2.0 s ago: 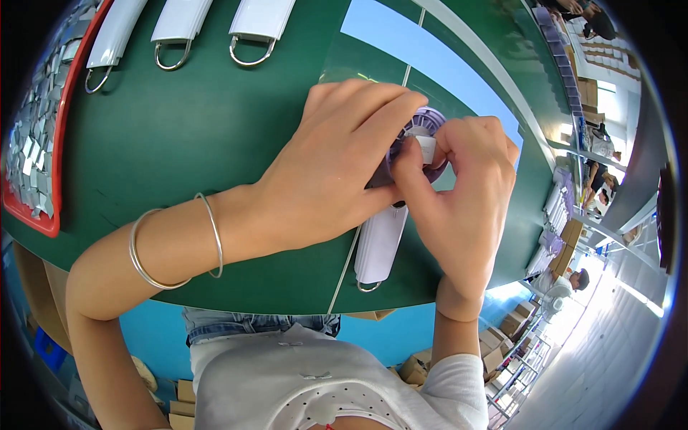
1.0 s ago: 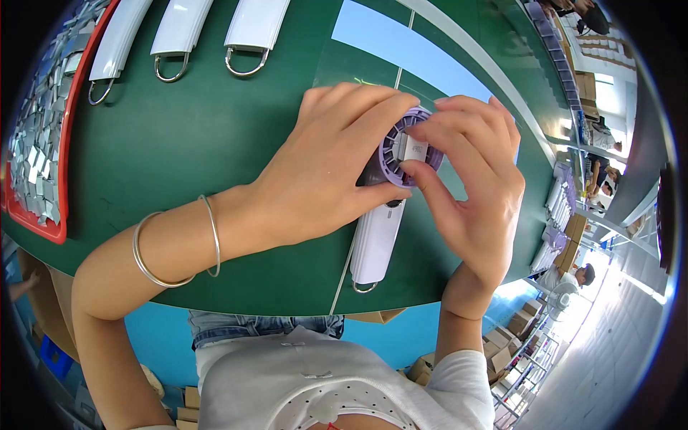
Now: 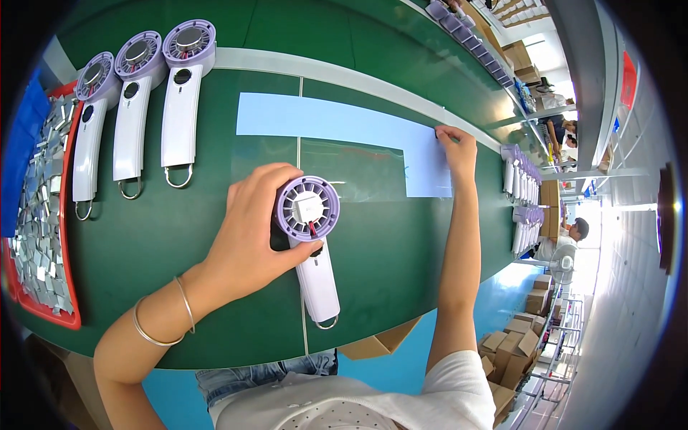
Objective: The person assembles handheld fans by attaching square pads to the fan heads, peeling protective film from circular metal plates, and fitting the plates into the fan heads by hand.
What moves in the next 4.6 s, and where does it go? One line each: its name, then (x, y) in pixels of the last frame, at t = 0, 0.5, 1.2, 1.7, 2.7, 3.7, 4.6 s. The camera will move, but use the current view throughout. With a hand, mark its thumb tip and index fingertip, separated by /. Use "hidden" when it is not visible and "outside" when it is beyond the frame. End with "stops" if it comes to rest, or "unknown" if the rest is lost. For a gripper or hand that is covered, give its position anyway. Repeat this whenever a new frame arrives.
small blue square pad: hidden (447, 133) (436, 134) (316, 219) (313, 211) stops
right hand: (439, 132)/(438, 130) (435, 133)/(436, 133) (440, 134)/(446, 132) (325, 222)/(341, 204) (324, 213)/(342, 198) (326, 213)/(341, 198) (321, 217)/(322, 189)

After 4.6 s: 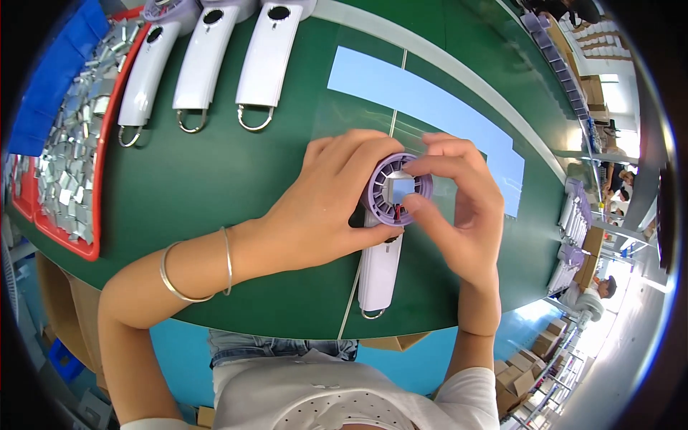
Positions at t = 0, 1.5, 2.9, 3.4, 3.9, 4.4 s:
round shiny metal cap: hidden hidden (493, 112) (466, 134) (471, 156) (474, 166)
blue protective film: hidden hidden (498, 106) (475, 135) (490, 168) (491, 177)
right hand: (406, 199)/(417, 170) (433, 144)/(426, 135) (505, 131)/(526, 122) (458, 161)/(491, 167) (471, 185)/(496, 186) (477, 190)/(502, 195)

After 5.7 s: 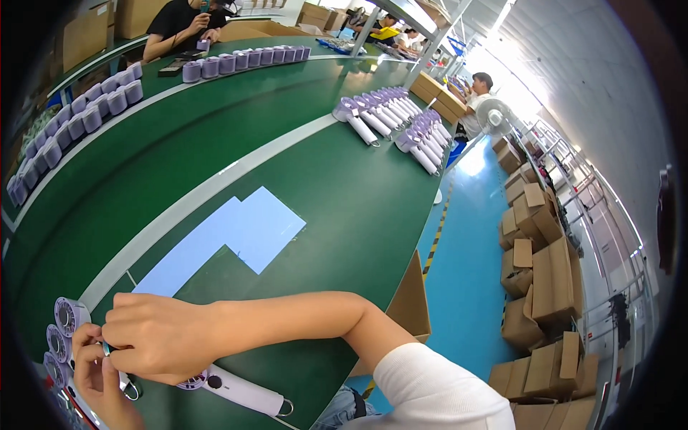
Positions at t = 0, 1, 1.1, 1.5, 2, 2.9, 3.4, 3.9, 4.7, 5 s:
round shiny metal cap: (106, 348) (113, 371) (112, 375) (107, 388) hidden (138, 403) (242, 406) (255, 400) (191, 362) (193, 361)
blue protective film: hidden (130, 355) (132, 352) (139, 343) (413, 208) hidden hidden hidden hidden hidden
left hand: (103, 354)/(104, 356) (118, 376)/(125, 372) (115, 380)/(125, 374) (114, 392)/(125, 377) (99, 427)/(98, 407) (143, 419)/(137, 413) (253, 415)/(243, 418) (265, 411)/(254, 409) (279, 403)/(267, 394) (279, 406)/(269, 396)
right hand: (132, 368)/(141, 362) (145, 365)/(150, 360) (143, 365)/(150, 360) (136, 331)/(152, 325) (414, 216)/(410, 216) (368, 299)/(371, 300) (384, 283)/(377, 269) (275, 400)/(243, 381) (215, 362)/(188, 345) (212, 362)/(190, 344)

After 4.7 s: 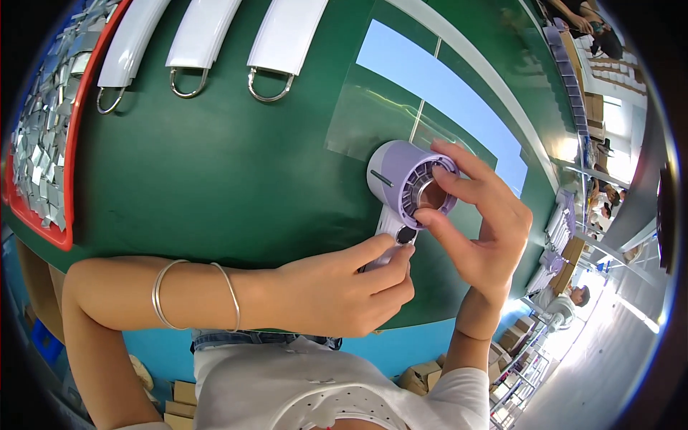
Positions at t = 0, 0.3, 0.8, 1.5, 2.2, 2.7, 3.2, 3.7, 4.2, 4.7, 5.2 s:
white and purple handheld fan: (398, 224) (397, 226) (388, 212) (368, 16) (379, 12) stops
round shiny metal cap: (430, 193) (431, 194) (422, 182) outside outside stops
white and purple handheld fan: hidden hidden hidden hidden (554, 211) (554, 210) (551, 228) (433, 192) (399, 188) (386, 187) (386, 187)
left hand: (372, 294)/(378, 277) (372, 298)/(376, 280) (363, 284)/(378, 269) (298, 150)/(317, 65) (269, 256)/(315, 208) (314, 259)/(358, 209) (388, 268)/(419, 223) (329, 299)/(361, 268) (333, 267)/(329, 250) unknown
right hand: (417, 213)/(438, 175) (417, 209)/(439, 177) (395, 205)/(451, 143) outside (527, 249)/(542, 267) (539, 210)/(550, 219) (537, 235)/(553, 235) (405, 248)/(427, 206) (369, 241)/(409, 183) (373, 256)/(377, 248) (375, 233)/(373, 228)

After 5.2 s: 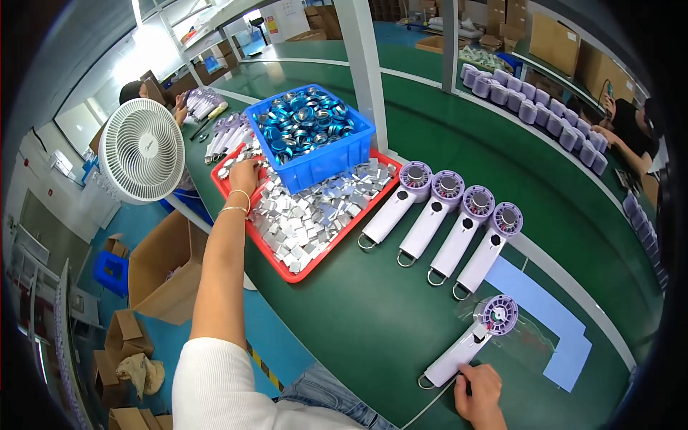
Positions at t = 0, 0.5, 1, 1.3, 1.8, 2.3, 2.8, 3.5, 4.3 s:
white and purple handheld fan: (474, 338) (474, 338) (472, 335) (463, 346) (465, 352) (475, 355) (467, 354) stops
toothed round metal plate: hidden (270, 179) (517, 322) (507, 317) (501, 320) (509, 325) (502, 320) (495, 324) (490, 323)
left hand: (252, 166)/(251, 163) (256, 182)/(269, 180) (484, 323)/(500, 300) (461, 348)/(484, 326) (463, 347)/(484, 330) (477, 343)/(488, 335) (468, 342)/(481, 334) (459, 343)/(478, 336) (458, 343)/(477, 338)
right hand: (460, 377)/(460, 370) (489, 366)/(495, 353) (524, 324)/(533, 308) (514, 320)/(522, 306) (508, 324)/(516, 311) (518, 324)/(525, 317) (511, 321)/(517, 310) (504, 329)/(510, 317) (491, 333)/(498, 321)

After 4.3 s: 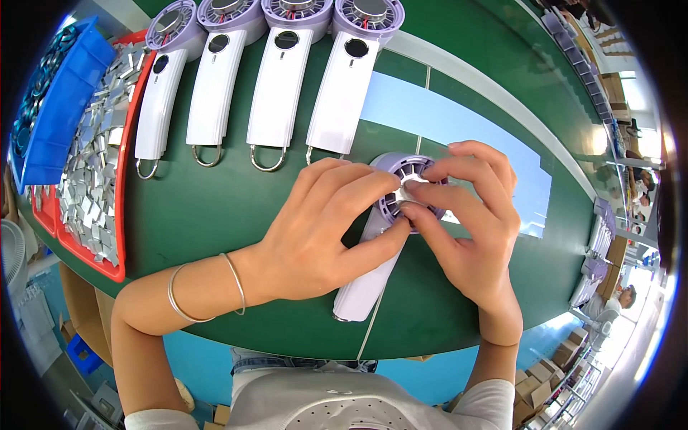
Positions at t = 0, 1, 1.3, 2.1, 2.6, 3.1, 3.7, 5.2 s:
white and purple handheld fan: (384, 231) (371, 239) (374, 241) (375, 242) (379, 242) (387, 247) hidden (385, 244)
toothed round metal plate: (410, 192) (386, 191) (388, 195) (389, 195) (391, 197) (396, 208) hidden (402, 196)
small blue square pad: hidden hidden hidden (545, 167) (541, 160) (406, 205) (414, 201) (402, 196)
left hand: (369, 233)/(396, 227) (366, 253)/(399, 163) (369, 253)/(398, 165) (371, 254)/(401, 167) (374, 261)/(397, 164) (386, 264)/(408, 156) unknown
right hand: (417, 206)/(423, 189) (543, 159)/(543, 153) (537, 159)/(536, 153) (536, 161)/(537, 159) (542, 161)/(551, 159) (407, 213)/(433, 188) (415, 210)/(431, 191) (471, 215)/(484, 203)

